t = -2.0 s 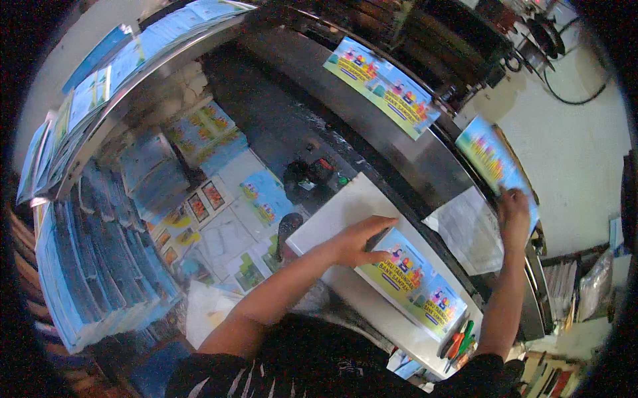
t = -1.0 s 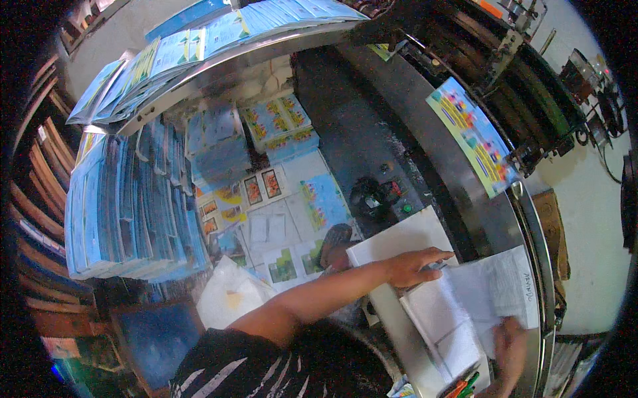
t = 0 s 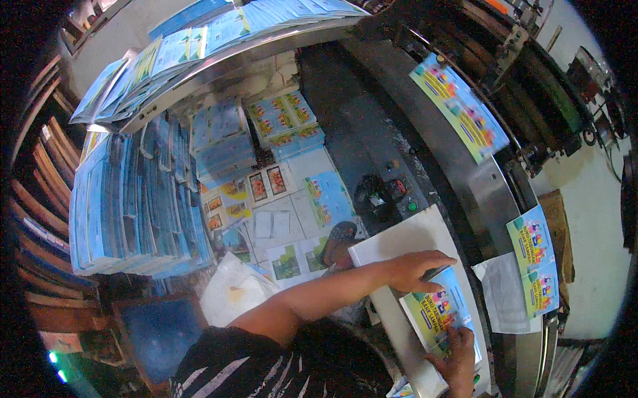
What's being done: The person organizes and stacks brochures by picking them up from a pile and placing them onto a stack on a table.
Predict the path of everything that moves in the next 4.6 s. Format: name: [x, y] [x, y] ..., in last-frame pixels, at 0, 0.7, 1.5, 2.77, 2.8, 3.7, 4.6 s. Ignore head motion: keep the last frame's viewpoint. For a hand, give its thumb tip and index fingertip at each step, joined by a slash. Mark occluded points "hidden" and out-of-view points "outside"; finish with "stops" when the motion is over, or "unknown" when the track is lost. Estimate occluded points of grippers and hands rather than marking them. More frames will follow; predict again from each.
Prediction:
blue and yellow brochure: [441, 318] [577, 222] [478, 124] [478, 124] [478, 124] hidden hidden
blue and yellow brochure: hidden [445, 323] [442, 317] [541, 259] [541, 259] [541, 259] hidden
blue and yellow brochure: hidden hidden hidden [457, 321] [456, 321] [545, 259] [480, 140]
blue and yellow brochure: hidden hidden hidden hidden hidden [452, 324] [471, 314]
left hand: [438, 292]/[453, 262] [443, 286]/[455, 257] [441, 288]/[453, 259] [435, 289]/[452, 260] [436, 288]/[452, 260] [438, 290]/[455, 261] [448, 277]/[458, 254]
right hand: [430, 359]/[451, 331] [574, 274]/[580, 254] [435, 358]/[456, 328] [432, 359]/[456, 330] [432, 359]/[456, 330] [532, 291]/[535, 277] [497, 337]/[501, 326]

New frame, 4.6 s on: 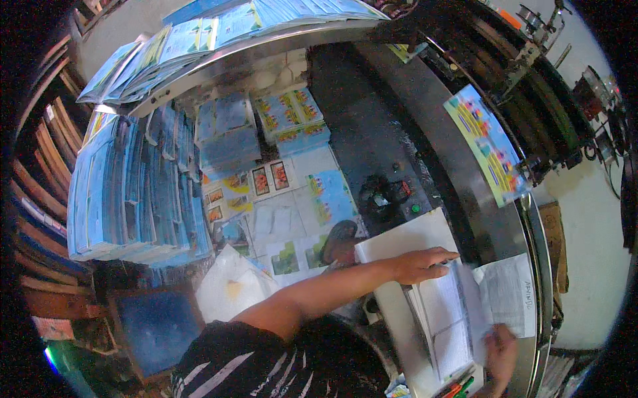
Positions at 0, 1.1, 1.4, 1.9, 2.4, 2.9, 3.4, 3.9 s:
blue and yellow brochure: [469, 313] [494, 135] [494, 135] [494, 135] [494, 135] hidden hidden hidden
blue and yellow brochure: hidden [446, 318] [465, 317] [539, 257] [481, 137] stops
blue and yellow brochure: hidden hidden hidden [445, 320] [445, 317] [511, 287] [535, 263] [531, 256]
left hand: [446, 277]/[456, 255] [446, 289]/[460, 261] [440, 279]/[452, 256] [434, 284]/[446, 258] [437, 286]/[452, 260] [433, 272]/[448, 255] [439, 283]/[452, 258] [441, 284]/[453, 260]
right hand: [490, 339]/[494, 329] [436, 354]/[454, 327] [480, 338]/[483, 332] [530, 283]/[534, 269] [425, 355]/[446, 329] [544, 316]/[545, 309] [518, 295]/[523, 284] [428, 356]/[449, 332]

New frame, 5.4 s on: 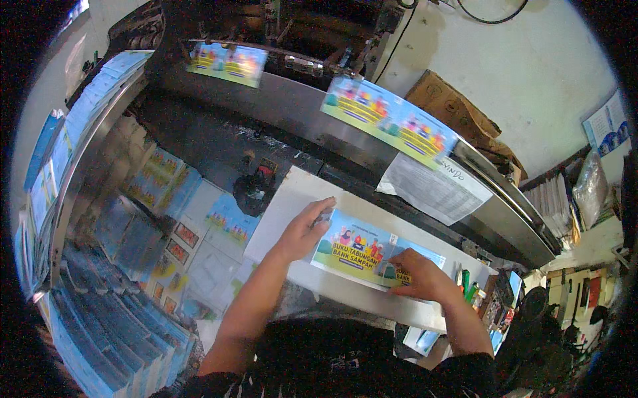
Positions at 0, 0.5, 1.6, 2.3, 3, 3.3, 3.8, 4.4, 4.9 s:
blue and yellow brochure: [377, 256] [463, 76] [320, 89] [320, 89] [320, 89] hidden hidden hidden hidden
blue and yellow brochure: hidden [380, 257] [379, 256] [431, 137] [283, 77] [283, 77] [283, 77] [283, 77] hidden
blue and yellow brochure: hidden hidden hidden [380, 255] [372, 246] [445, 111] [283, 82] stops
left hand: [326, 225]/[331, 201] [322, 223]/[328, 201] [320, 221]/[327, 201] [316, 218]/[326, 200] [327, 216]/[332, 198] [330, 215]/[335, 197] [331, 215]/[337, 196] [336, 217]/[340, 200] [326, 216]/[331, 199]
right hand: [393, 292]/[393, 263] [498, 141]/[494, 115] [390, 295]/[390, 253] [444, 172]/[440, 160] [418, 269]/[409, 259] [494, 155]/[493, 135] [435, 223]/[432, 206] [410, 282]/[403, 264] [377, 300]/[385, 262]

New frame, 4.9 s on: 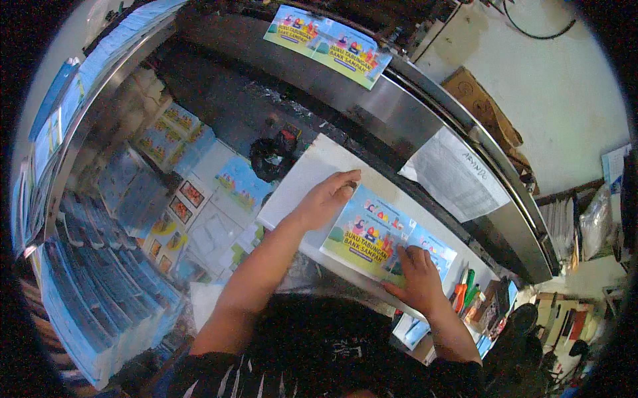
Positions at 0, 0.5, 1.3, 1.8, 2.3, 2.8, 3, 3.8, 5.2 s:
blue and yellow brochure: [387, 244] [396, 238] [345, 50] [345, 50] [345, 50] [345, 50] [345, 50] hidden hidden
blue and yellow brochure: hidden hidden [394, 246] [399, 240] [545, 98] [480, 161] [480, 161] [480, 161] hidden
blue and yellow brochure: hidden hidden hidden hidden [406, 248] [406, 248] [403, 249] [526, 110] [347, 22]
blue and yellow brochure: hidden hidden hidden hidden hidden hidden hidden [403, 247] [521, 106]
left hand: [349, 192]/[357, 176] [345, 187]/[356, 174] [369, 200]/[375, 184] [373, 196]/[378, 183] [377, 193]/[381, 178] [374, 194]/[379, 180] [374, 195]/[379, 181] [361, 195]/[367, 184] [364, 198]/[369, 182]
right hand: [387, 286]/[401, 249] [448, 248]/[443, 233] [408, 289]/[415, 254] [419, 273]/[421, 251] [544, 159]/[547, 143] [461, 224]/[461, 210] [412, 279]/[417, 244] [524, 156]/[526, 135] [519, 150]/[523, 130]

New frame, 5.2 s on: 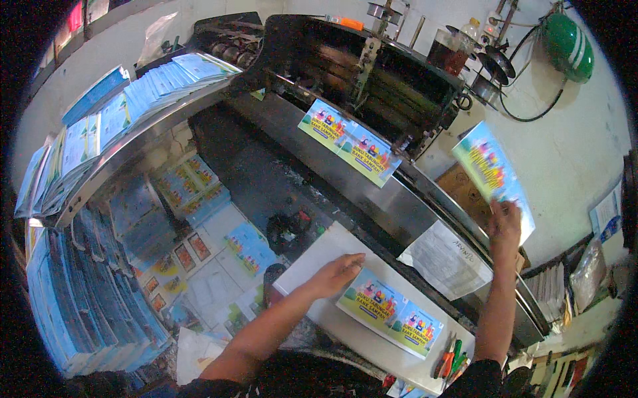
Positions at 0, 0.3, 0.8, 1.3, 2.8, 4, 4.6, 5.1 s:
blue and yellow brochure: [493, 181] [460, 228] [451, 222] [451, 222] hidden hidden hidden hidden
blue and yellow brochure: [391, 312] [391, 312] [390, 309] [470, 208] [350, 143] hidden hidden hidden
blue and yellow brochure: hidden hidden hidden [392, 312] [490, 187] [356, 142] stops
blue and yellow brochure: hidden hidden hidden hidden [390, 312] [382, 308] [465, 216] [352, 141]
left hand: [356, 270]/[361, 258] [358, 271]/[364, 259] [354, 270]/[361, 257] [361, 275]/[364, 258] [362, 275]/[365, 259] [370, 276]/[372, 258] [365, 266]/[369, 254] [366, 268]/[370, 256]
right hand: [493, 219]/[495, 201] [451, 268]/[448, 255] [393, 342]/[395, 313] [514, 231]/[510, 213] [494, 221]/[493, 202] [402, 339]/[406, 306] [477, 245]/[475, 231] [396, 340]/[401, 310]

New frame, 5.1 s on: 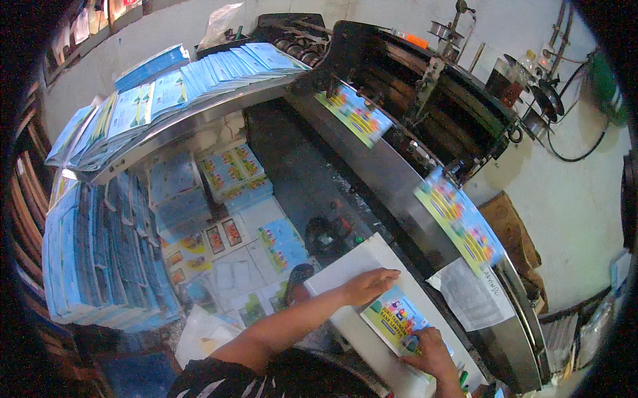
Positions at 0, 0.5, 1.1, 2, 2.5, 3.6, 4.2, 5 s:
blue and yellow brochure: [405, 328] [430, 313] [401, 156] [401, 156] [401, 156] hidden hidden hidden
blue and yellow brochure: hidden hidden [409, 333] [537, 220] [487, 262] [487, 262] [487, 262] hidden
blue and yellow brochure: hidden hidden hidden [410, 331] [408, 332] [498, 252] [467, 231] [467, 231]
blue and yellow brochure: hidden hidden hidden hidden hidden [411, 332] [409, 332] [493, 256]
right hand: [402, 361]/[415, 332] [469, 319]/[473, 316] [441, 326]/[450, 309] [532, 268]/[536, 251] [422, 348]/[433, 323] [510, 276]/[513, 259] [410, 356]/[418, 330] [492, 289]/[493, 274]

